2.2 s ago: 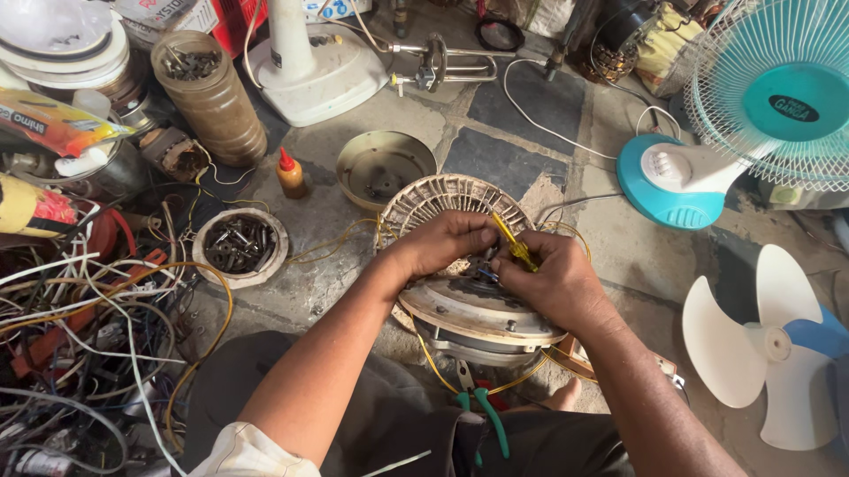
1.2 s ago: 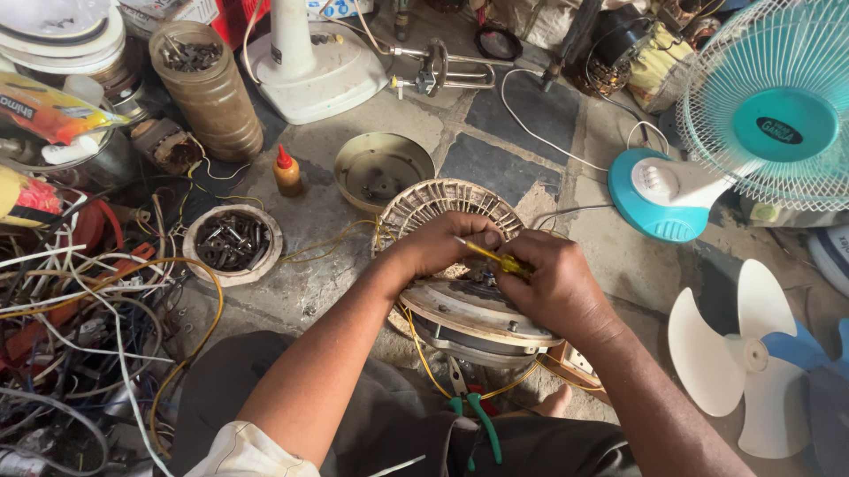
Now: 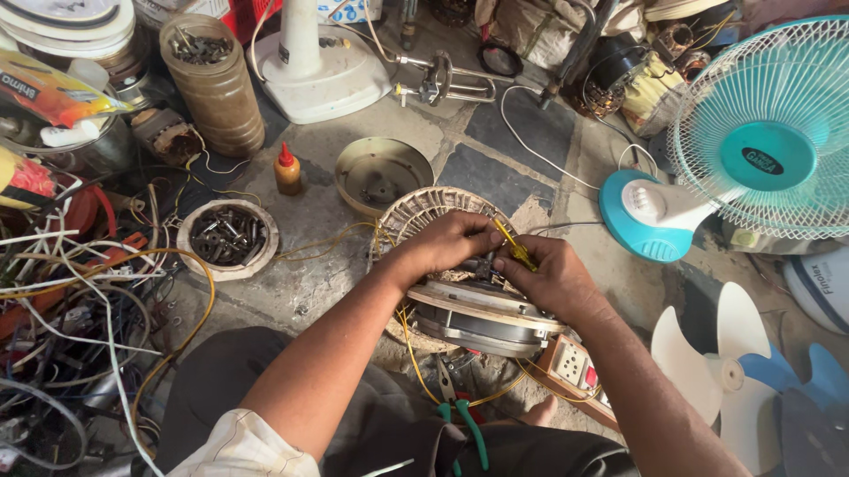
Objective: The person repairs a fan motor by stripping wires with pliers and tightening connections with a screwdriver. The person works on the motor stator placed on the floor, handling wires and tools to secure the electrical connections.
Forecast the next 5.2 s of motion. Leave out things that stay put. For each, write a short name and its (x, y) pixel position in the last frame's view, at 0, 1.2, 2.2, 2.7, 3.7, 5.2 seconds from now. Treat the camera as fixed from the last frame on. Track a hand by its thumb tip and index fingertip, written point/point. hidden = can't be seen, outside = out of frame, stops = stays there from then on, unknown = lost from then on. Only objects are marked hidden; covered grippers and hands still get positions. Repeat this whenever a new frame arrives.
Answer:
yellow screwdriver: (515, 245) (621, 252) (558, 265) (554, 273) (552, 283) (553, 282)
round fan motor assembly: (483, 311) (474, 311) (508, 305) (513, 321) stops
left hand: (501, 240)/(501, 246) (496, 238)/(512, 255) (519, 227)/(514, 240) (545, 251)/(529, 268) stops
right hand: (496, 268)/(498, 257) (592, 252)/(579, 253) (550, 280)/(553, 258) (552, 291)/(544, 268) (542, 296)/(542, 275) (552, 295)/(563, 282)

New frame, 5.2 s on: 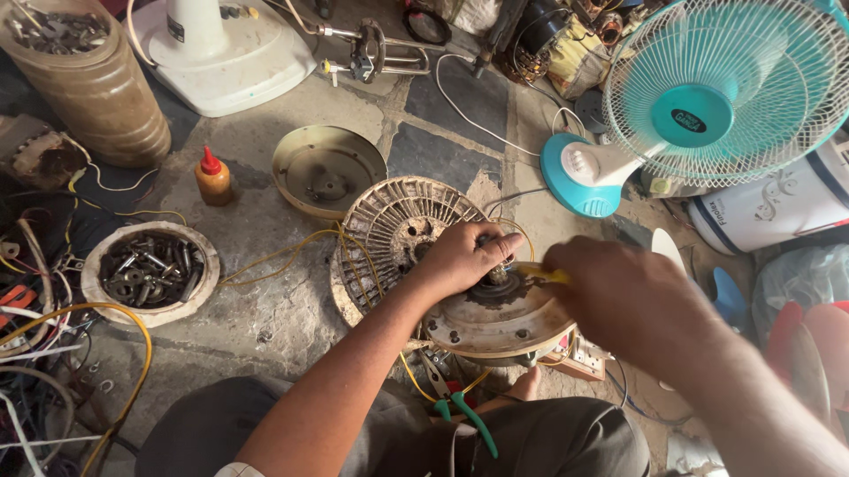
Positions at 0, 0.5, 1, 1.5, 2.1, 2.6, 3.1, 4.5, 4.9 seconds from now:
yellow screwdriver: (548, 276) (542, 246) (514, 240) (499, 234) (506, 230) (498, 231) (577, 239) (510, 233) (494, 229)
round fan motor assembly: (497, 313) (499, 311) (491, 308) (484, 305) (486, 299) (487, 300) (492, 273) (489, 286) (490, 287)
left hand: (522, 242)/(505, 253) (504, 247)/(505, 250) (496, 225)/(485, 232) (485, 217)/(482, 231) (486, 217)/(484, 230) (485, 213)/(481, 228) (465, 190)/(483, 214) (479, 202)/(487, 229) (481, 203)/(489, 230)
right hand: (551, 290)/(557, 274) (517, 269)/(514, 256) (500, 259)/(491, 234) (487, 258)/(487, 241) (496, 251)/(489, 235) (485, 253)/(482, 238) (561, 241)/(561, 224) (526, 230)/(496, 224) (533, 233)/(508, 229)

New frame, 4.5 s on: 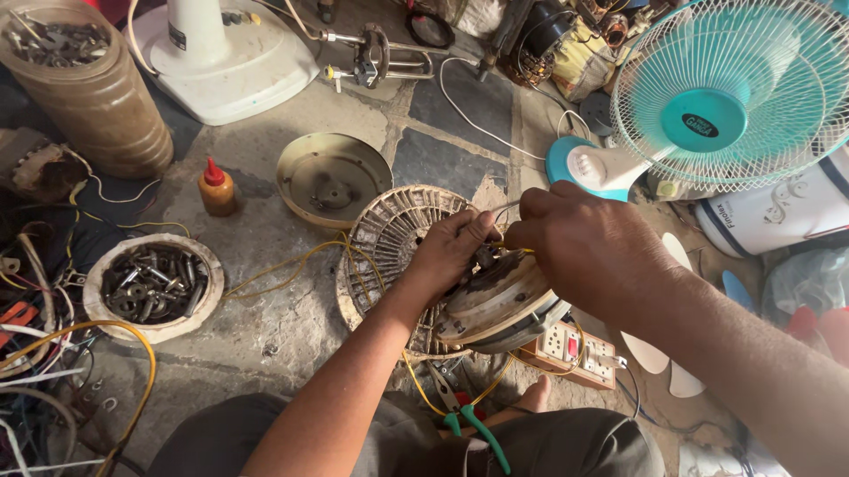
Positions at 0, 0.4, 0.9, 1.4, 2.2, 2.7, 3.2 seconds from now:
yellow screwdriver: (523, 250) (505, 246) (506, 249) hidden hidden hidden hidden
right hand: (539, 248)/(508, 242) (547, 251)/(520, 247) (553, 256)/(524, 249) (544, 256)/(508, 245) (522, 255)/(503, 248) (538, 257)/(506, 245) (532, 255)/(523, 250)

